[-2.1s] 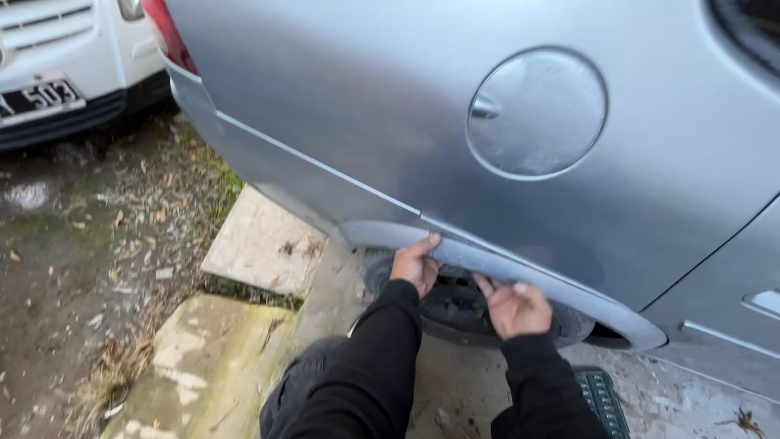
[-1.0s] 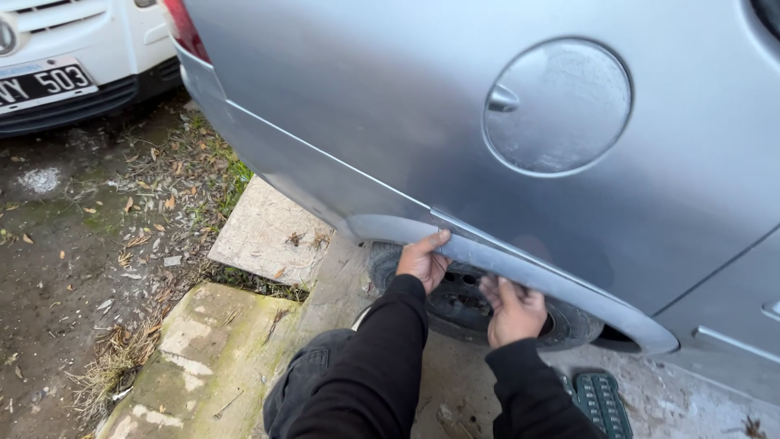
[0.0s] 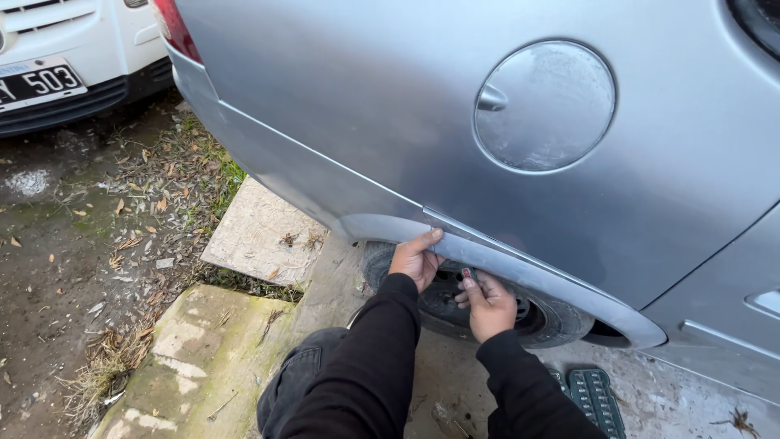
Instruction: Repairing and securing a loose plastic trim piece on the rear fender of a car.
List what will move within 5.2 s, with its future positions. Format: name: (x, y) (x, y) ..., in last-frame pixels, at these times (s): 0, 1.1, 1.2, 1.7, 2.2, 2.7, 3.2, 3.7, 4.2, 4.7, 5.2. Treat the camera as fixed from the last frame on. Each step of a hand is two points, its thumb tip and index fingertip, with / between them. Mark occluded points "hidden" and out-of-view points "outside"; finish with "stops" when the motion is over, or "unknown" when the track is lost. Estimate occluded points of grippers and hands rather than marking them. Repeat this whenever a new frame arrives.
left hand: (436, 231)/(441, 226) (435, 228)/(437, 221) (436, 228)/(437, 222) (436, 228)/(437, 223) (434, 228)/(437, 222) (431, 234)/(433, 224) (422, 234)/(422, 226) (431, 232)/(435, 222) stops
right hand: (468, 281)/(465, 273) (470, 280)/(474, 275) (471, 280)/(476, 273) (469, 283)/(469, 276) (473, 281)/(475, 273) (467, 282)/(469, 271) (465, 282)/(463, 280) (476, 280)/(476, 272) (474, 279)/(478, 271) (471, 275)/(472, 268) (491, 268)/(503, 259)

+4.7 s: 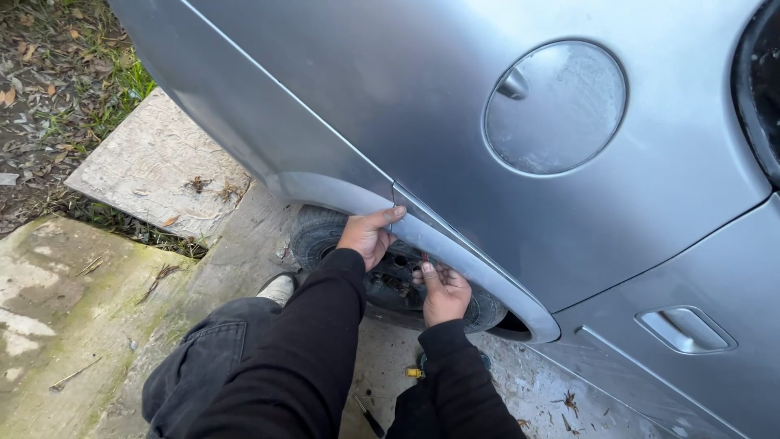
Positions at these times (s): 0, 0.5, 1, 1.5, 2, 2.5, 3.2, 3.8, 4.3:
small ratchet wrench with green and red handle: (425, 260) (435, 265) (406, 258) (434, 268) (432, 267) (423, 292) outside (481, 410) (466, 404)
left hand: (400, 208)/(402, 207) (399, 209)/(402, 206) (398, 209)/(402, 207) (405, 213)/(408, 211) (413, 204)/(402, 199) (409, 204)/(397, 216) (371, 224)/(355, 202) (335, 183)/(326, 176) (348, 203)/(318, 200)
right hand: (427, 264)/(428, 257) (448, 260)/(461, 253) (414, 267)/(416, 264) (444, 267)/(442, 263) (447, 285)/(441, 283) (444, 303)/(439, 308) outside (495, 434)/outside (479, 423)/(471, 418)

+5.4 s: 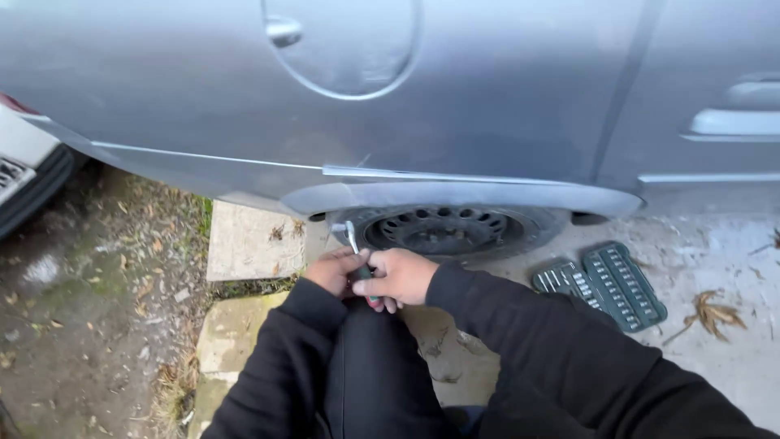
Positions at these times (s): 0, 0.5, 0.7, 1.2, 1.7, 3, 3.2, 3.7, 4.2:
small ratchet wrench with green and red handle: (361, 261) (343, 223) (342, 223) (339, 222) (328, 226) hidden hidden hidden hidden
left hand: (363, 253)/(370, 263) (339, 235)/(339, 222) (334, 233)/(336, 215) (341, 227)/(338, 217) (331, 228)/(319, 217) (355, 217)/(360, 207) (357, 216)/(363, 211) (358, 214)/(363, 211) (355, 220)/(359, 215)
right hand: (362, 293)/(366, 288) (383, 216)/(365, 178) (371, 212)/(356, 179) (368, 221)/(359, 197) (361, 230)/(358, 193) (367, 212)/(363, 189) (369, 215)/(363, 198) (351, 214)/(342, 192) (359, 213)/(349, 193)

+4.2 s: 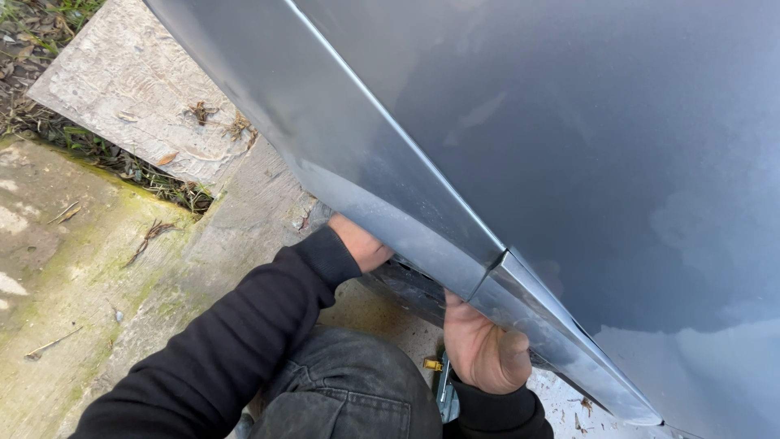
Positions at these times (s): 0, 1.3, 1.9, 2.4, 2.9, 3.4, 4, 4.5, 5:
left hand: (397, 235)/(401, 230) (412, 234)/(414, 231) (413, 227)/(415, 227) (409, 231)/(416, 228) (434, 280)/(433, 244) (439, 268)/(453, 253) (435, 258)/(447, 245) (433, 267)/(430, 238) (441, 269)/(452, 246)
right hand: (522, 339)/(512, 287) (544, 339)/(526, 288) (544, 360)/(524, 283) (539, 370)/(520, 293) (543, 370)/(532, 282) (536, 366)/(520, 291) (545, 351)/(535, 294) (548, 364)/(526, 279) (541, 364)/(527, 292)

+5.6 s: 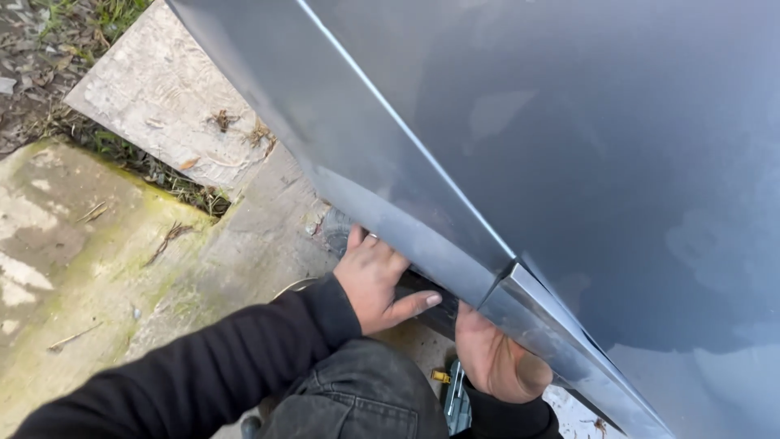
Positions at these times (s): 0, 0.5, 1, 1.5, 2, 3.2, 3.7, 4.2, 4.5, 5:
left hand: (435, 300)/(425, 239) (450, 292)/(450, 248) (453, 295)/(467, 260) (419, 306)/(415, 263) (402, 253)/(399, 235) (416, 255)/(418, 236) (400, 249)/(406, 236) (411, 272)/(410, 254) (406, 280)/(414, 270) (410, 246)/(419, 234)

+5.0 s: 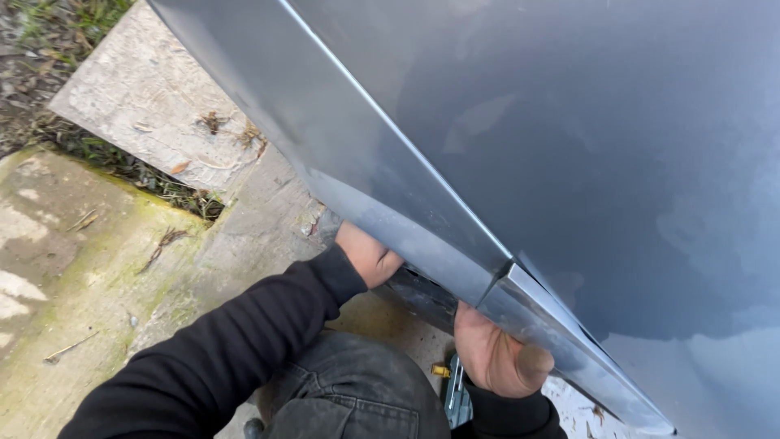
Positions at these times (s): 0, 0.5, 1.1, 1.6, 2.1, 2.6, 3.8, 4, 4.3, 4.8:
left hand: (404, 246)/(412, 234) (415, 294)/(409, 268) (398, 267)/(376, 245) (528, 300)/(463, 298) (552, 307)/(499, 298) (552, 301)/(505, 296) (549, 304)/(507, 307) (554, 299)/(510, 299) (543, 297)/(495, 301) (552, 323)/(507, 314)
right hand: (552, 365)/(535, 284) (542, 353)/(522, 290) (543, 356)/(532, 280) (544, 373)/(522, 283) (551, 361)/(525, 274) (561, 362)/(541, 280) (527, 338)/(522, 292) (526, 317)/(525, 277) (515, 301)/(524, 266) (511, 308)/(515, 265)

